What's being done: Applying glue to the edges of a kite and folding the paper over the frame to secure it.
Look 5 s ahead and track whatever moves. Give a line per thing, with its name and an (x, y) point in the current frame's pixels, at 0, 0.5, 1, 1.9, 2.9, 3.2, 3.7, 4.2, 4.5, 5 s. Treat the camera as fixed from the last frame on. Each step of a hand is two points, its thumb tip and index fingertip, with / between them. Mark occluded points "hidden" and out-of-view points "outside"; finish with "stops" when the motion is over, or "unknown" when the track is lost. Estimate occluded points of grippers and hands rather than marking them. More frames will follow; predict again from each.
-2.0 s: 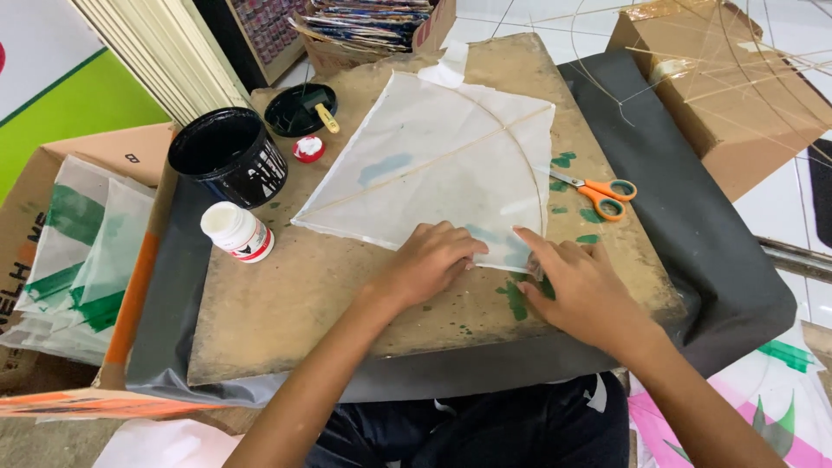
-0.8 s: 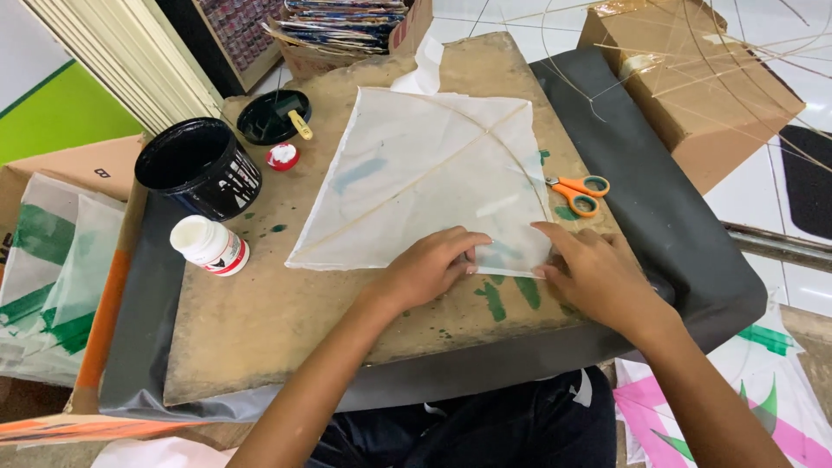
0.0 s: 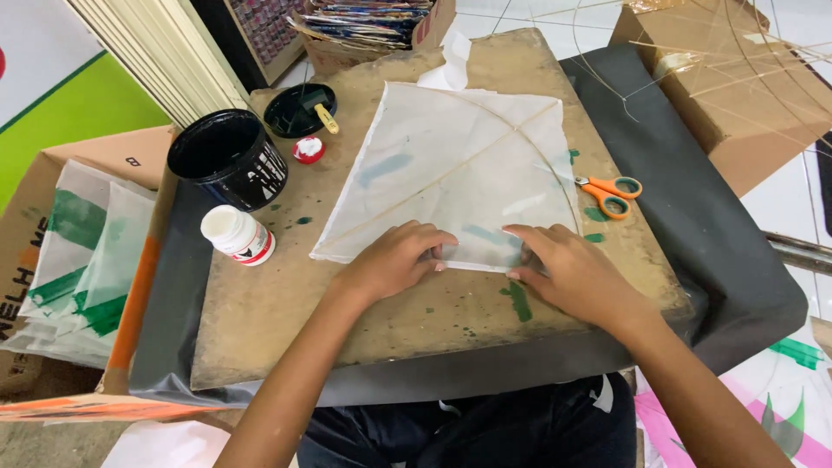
white paper kite with bamboo frame: (458, 177) (457, 176) (454, 179) (457, 183) (455, 185) (454, 185) (456, 184) (450, 186) (451, 189) (452, 197)
left hand: (440, 268)/(453, 251) (418, 259)/(435, 233) (378, 264)/(396, 241) (396, 290)/(417, 253) (349, 300)/(368, 260) (348, 300)/(369, 256) (403, 311)/(429, 279) (407, 321)/(414, 263) (411, 324)/(412, 268) (364, 316)/(357, 261)
right hand: (520, 276)/(508, 234) (514, 269)/(502, 234) (452, 265)/(440, 231) (466, 270)/(448, 240) (469, 267)/(454, 236) (471, 265)/(459, 234) (485, 250)/(470, 217) (434, 315)/(429, 253) (428, 324)/(434, 254) (457, 321)/(461, 256)

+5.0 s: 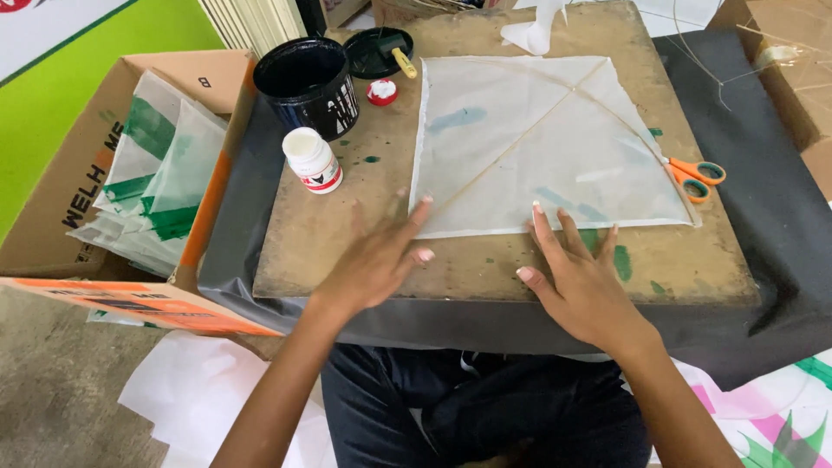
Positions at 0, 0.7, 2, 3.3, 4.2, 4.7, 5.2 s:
left hand: (433, 249)/(430, 198) (426, 266)/(426, 235) (526, 265)/(514, 233) (615, 263)/(591, 221) (620, 242)/(599, 198) (625, 258)/(611, 218) (595, 267)/(580, 231)
right hand: (521, 270)/(534, 209) (447, 277)/(444, 216) (559, 267)/(566, 213) (612, 255)/(612, 199) (680, 234)/(692, 182) (651, 238)/(654, 187) (638, 258)/(637, 204)

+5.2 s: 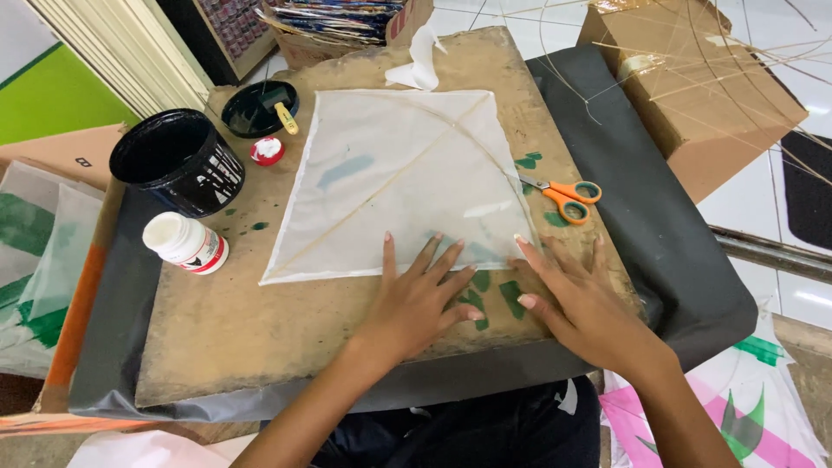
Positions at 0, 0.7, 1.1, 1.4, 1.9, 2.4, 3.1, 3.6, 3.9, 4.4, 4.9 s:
white paper kite with bamboo frame: (403, 185) (396, 186) (394, 184) (389, 187) (370, 193) (381, 187) stops
left hand: (484, 314)/(473, 272) (453, 341)/(451, 293) (446, 334)/(443, 295) (428, 324)/(420, 289) (370, 308)/(375, 284) (428, 330)/(431, 294) stops
right hand: (521, 298)/(513, 244) (489, 341)/(473, 279) (508, 327)/(496, 263) (488, 323)/(466, 282) (460, 309)/(412, 259) (455, 361)/(435, 292) (457, 384)/(458, 296) (460, 388)/(454, 305) (461, 386)/(446, 310) (460, 377)/(452, 308) (459, 373)/(442, 308)

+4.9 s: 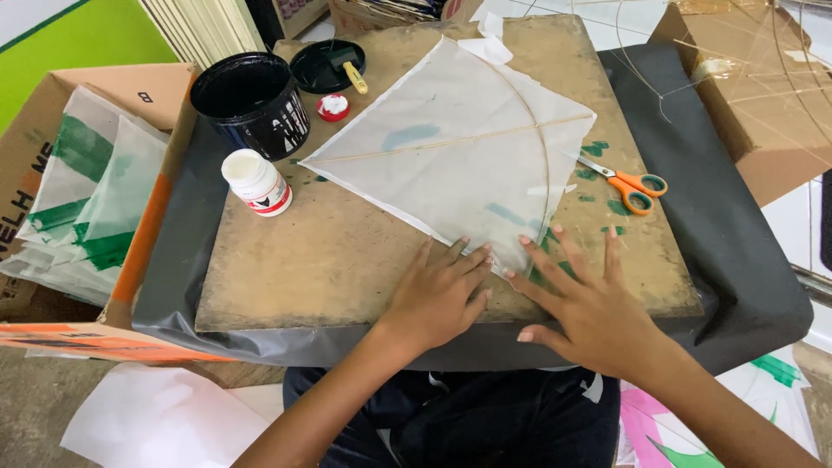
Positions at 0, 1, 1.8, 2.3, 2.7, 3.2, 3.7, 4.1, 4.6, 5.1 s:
left hand: (489, 293)/(491, 260) (502, 276)/(502, 250) (513, 281)/(502, 255) (494, 268)/(504, 246) (508, 274)/(506, 237) (519, 279)/(513, 224) (521, 271)/(509, 222) (527, 257)/(522, 214) (456, 226)/(455, 197) (322, 186)/(318, 165)
right hand: (516, 339)/(506, 275) (523, 279)/(519, 234) (521, 278)/(518, 227) (516, 277)/(507, 220) (539, 249)/(525, 205) (535, 250)/(520, 223) (543, 242)/(528, 221) (546, 239)/(529, 219) (542, 228)/(532, 197) (357, 179)/(341, 150)

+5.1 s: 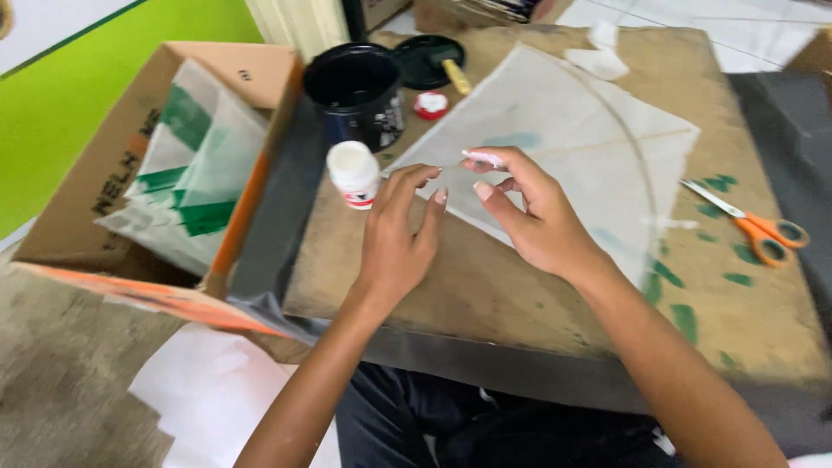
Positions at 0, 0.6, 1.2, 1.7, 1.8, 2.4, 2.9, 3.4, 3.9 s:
white glue jar with red label: (355, 175) (352, 174) (403, 185) (413, 195) (413, 196) (413, 195) (410, 193) stops
left hand: (439, 192)/(440, 169) (339, 173)/(319, 142) (402, 206)/(397, 151) (411, 211)/(410, 162) (411, 214)/(412, 163) (410, 212)/(412, 165) (406, 210)/(408, 163) (407, 212)/(406, 163) (406, 210)/(401, 159)
right hand: (478, 189)/(466, 156) (371, 178)/(355, 157) (432, 215)/(410, 193) (458, 230)/(431, 205) (463, 224)/(435, 203) (457, 224)/(434, 201) (450, 233)/(425, 206) (441, 235)/(418, 206) (425, 230)/(417, 204)

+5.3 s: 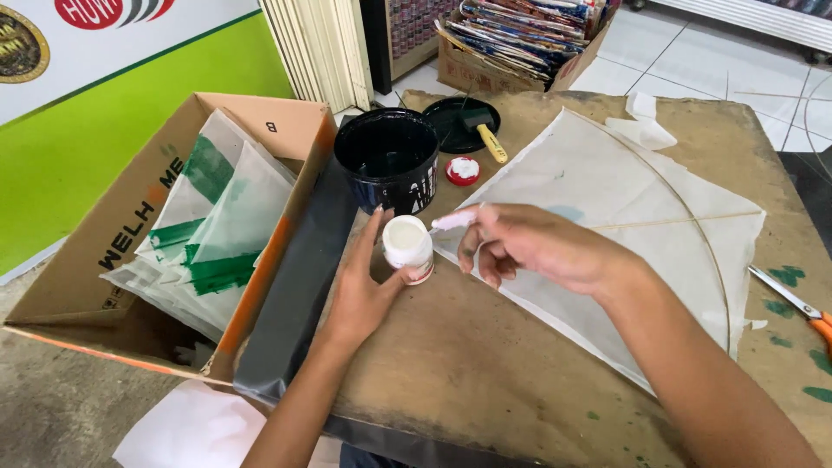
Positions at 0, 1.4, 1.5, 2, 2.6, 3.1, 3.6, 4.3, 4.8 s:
white paper kite with bamboo frame: (621, 237) (613, 239) (603, 241) (617, 244) (620, 260) (605, 274) (601, 278) (605, 278) (618, 294)
orange-handled scissors: (809, 312) (809, 312) (809, 312) (809, 312) (809, 312) (809, 312) outside outside outside
left hand: (418, 270)/(380, 208) (756, 466)/(718, 388) (762, 463)/(706, 363) (718, 432)/(706, 372) (671, 439)/(645, 370) outside/(714, 401) outside/(710, 418) outside/(706, 407) outside/(705, 457)
right hand: (482, 209)/(440, 228) (814, 398)/(775, 348) (817, 394)/(777, 350) outside outside outside/(820, 369) outside outside outside

